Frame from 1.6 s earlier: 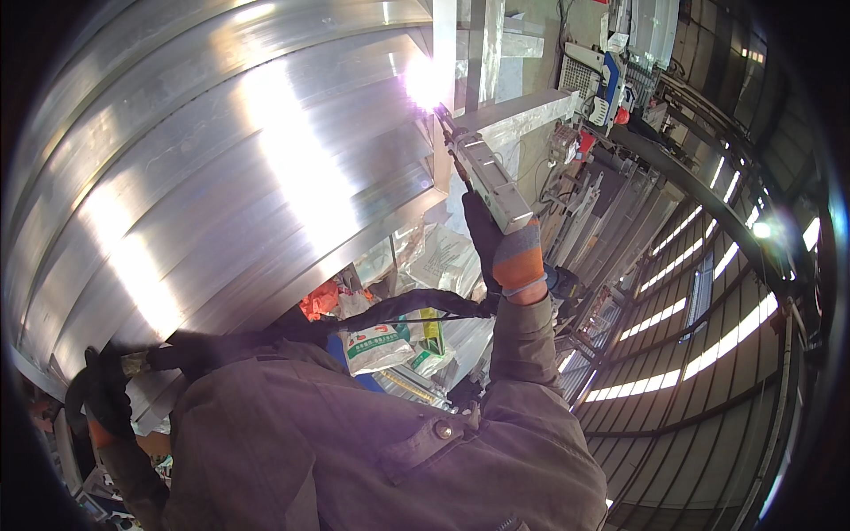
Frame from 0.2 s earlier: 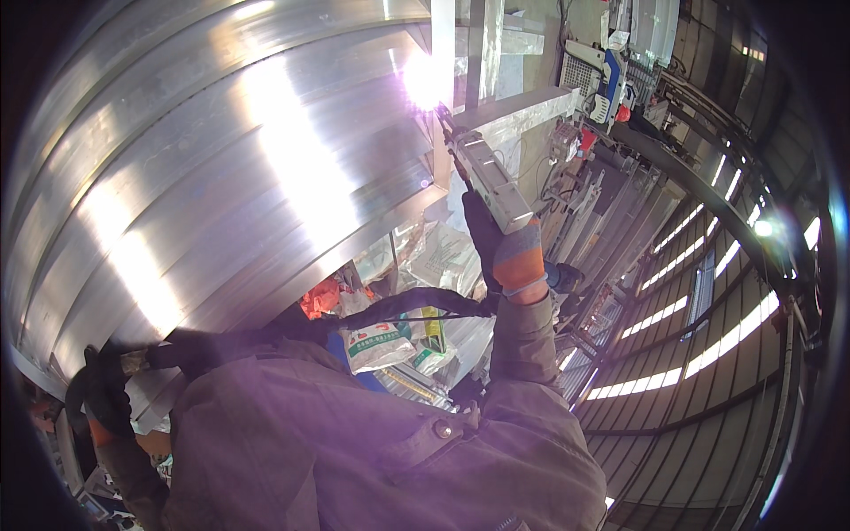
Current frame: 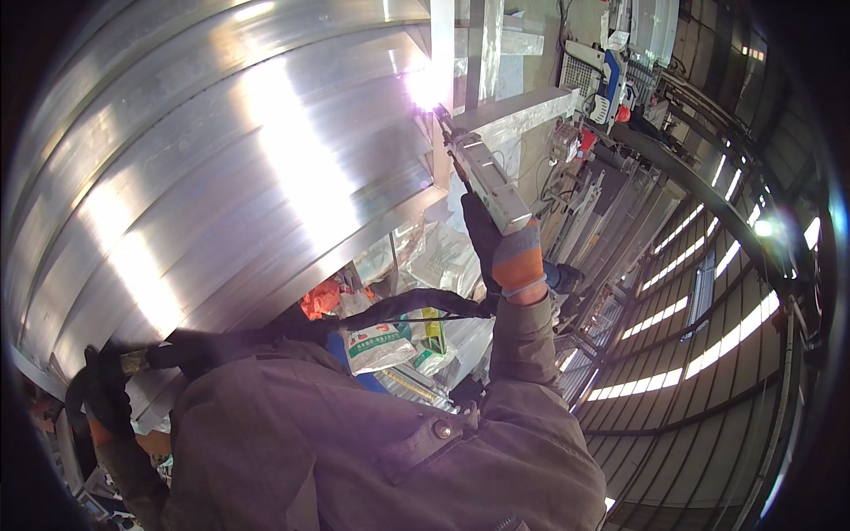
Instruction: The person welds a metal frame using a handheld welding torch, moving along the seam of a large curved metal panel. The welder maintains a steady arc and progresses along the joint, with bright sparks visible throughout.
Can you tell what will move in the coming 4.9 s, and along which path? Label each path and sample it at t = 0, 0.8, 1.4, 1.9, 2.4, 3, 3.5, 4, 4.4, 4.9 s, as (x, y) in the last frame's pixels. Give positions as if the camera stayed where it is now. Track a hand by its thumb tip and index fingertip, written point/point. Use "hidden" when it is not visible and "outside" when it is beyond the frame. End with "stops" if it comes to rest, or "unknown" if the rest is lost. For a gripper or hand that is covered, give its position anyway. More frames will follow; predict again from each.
handheld laser welding torch: (487, 179) (487, 181) (487, 182) (487, 183) (487, 185) (508, 193) (522, 240) (519, 234) (494, 202) (475, 197)
black sleeved torch cable: (339, 325) (339, 326) (339, 327) (339, 327) (340, 329) (344, 323) (323, 340) (400, 330) (433, 277) (426, 254)
left hand: (88, 348)/(110, 355) (89, 348)/(111, 353) (92, 345)/(115, 350) (93, 344)/(115, 348) (93, 347)/(115, 348) (88, 345)/(109, 344) (78, 322)/(103, 320) (257, 323)/(248, 302) (452, 213)/(452, 199) (425, 180)/(439, 184)
right hand: (466, 202)/(475, 196) (466, 203)/(474, 196) (467, 205)/(474, 198) (475, 206)/(477, 194) (467, 208)/(476, 201) (480, 218)/(488, 204) (496, 258)/(505, 245) (498, 253)/(509, 239) (480, 226)/(492, 205) (466, 222)/(470, 200)

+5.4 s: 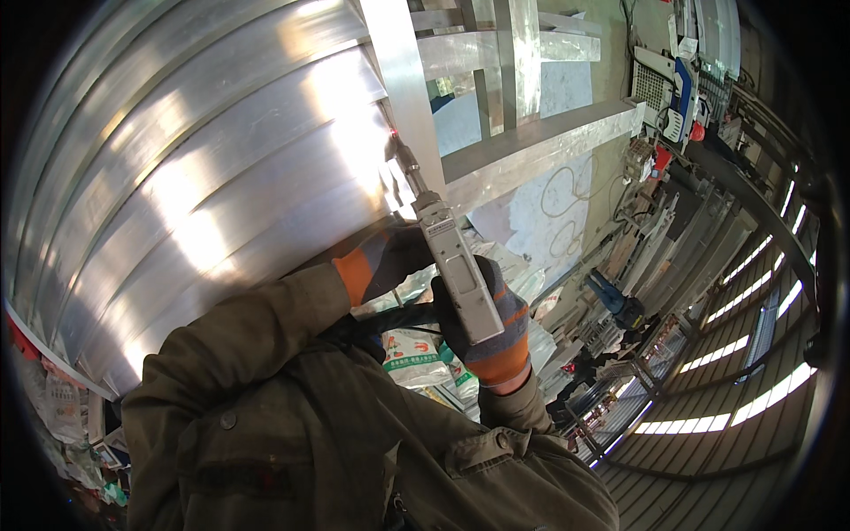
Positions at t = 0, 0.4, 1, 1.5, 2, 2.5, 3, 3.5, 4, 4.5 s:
handheld laser welding torch: (456, 265) (456, 265) (457, 266) (464, 268) (468, 272) (468, 272) (465, 272) (466, 271) (476, 282) (472, 272)

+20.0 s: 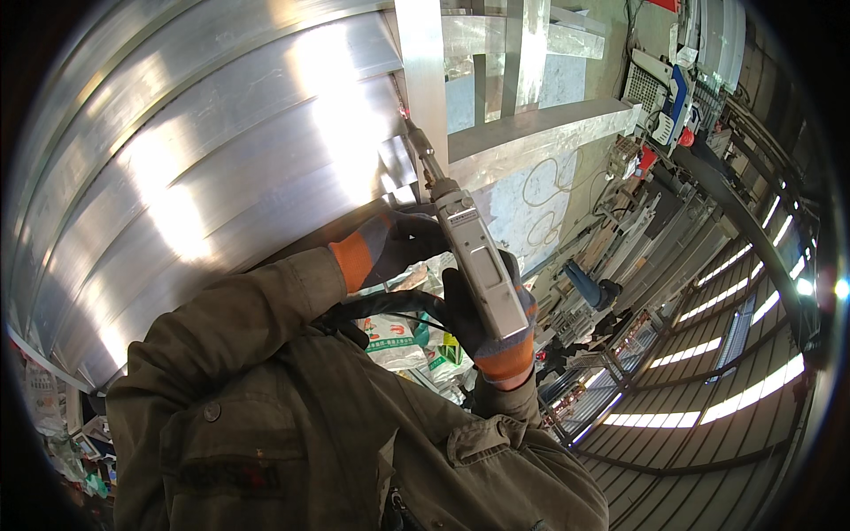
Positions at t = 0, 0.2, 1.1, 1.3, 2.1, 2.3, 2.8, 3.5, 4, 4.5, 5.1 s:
handheld laser welding torch: (478, 260) (477, 260) (475, 262) (475, 262) (490, 274) (488, 272) (483, 271) (478, 260) stops
left hand: (414, 215)/(441, 225) (413, 218)/(441, 226) (416, 221)/(444, 231) (415, 219)/(443, 230) (437, 246)/(460, 244) (438, 245)/(459, 244) (442, 256)/(458, 248) (422, 231)/(449, 230) (434, 251)/(450, 242) (434, 237)/(453, 233) (423, 231)/(446, 231)

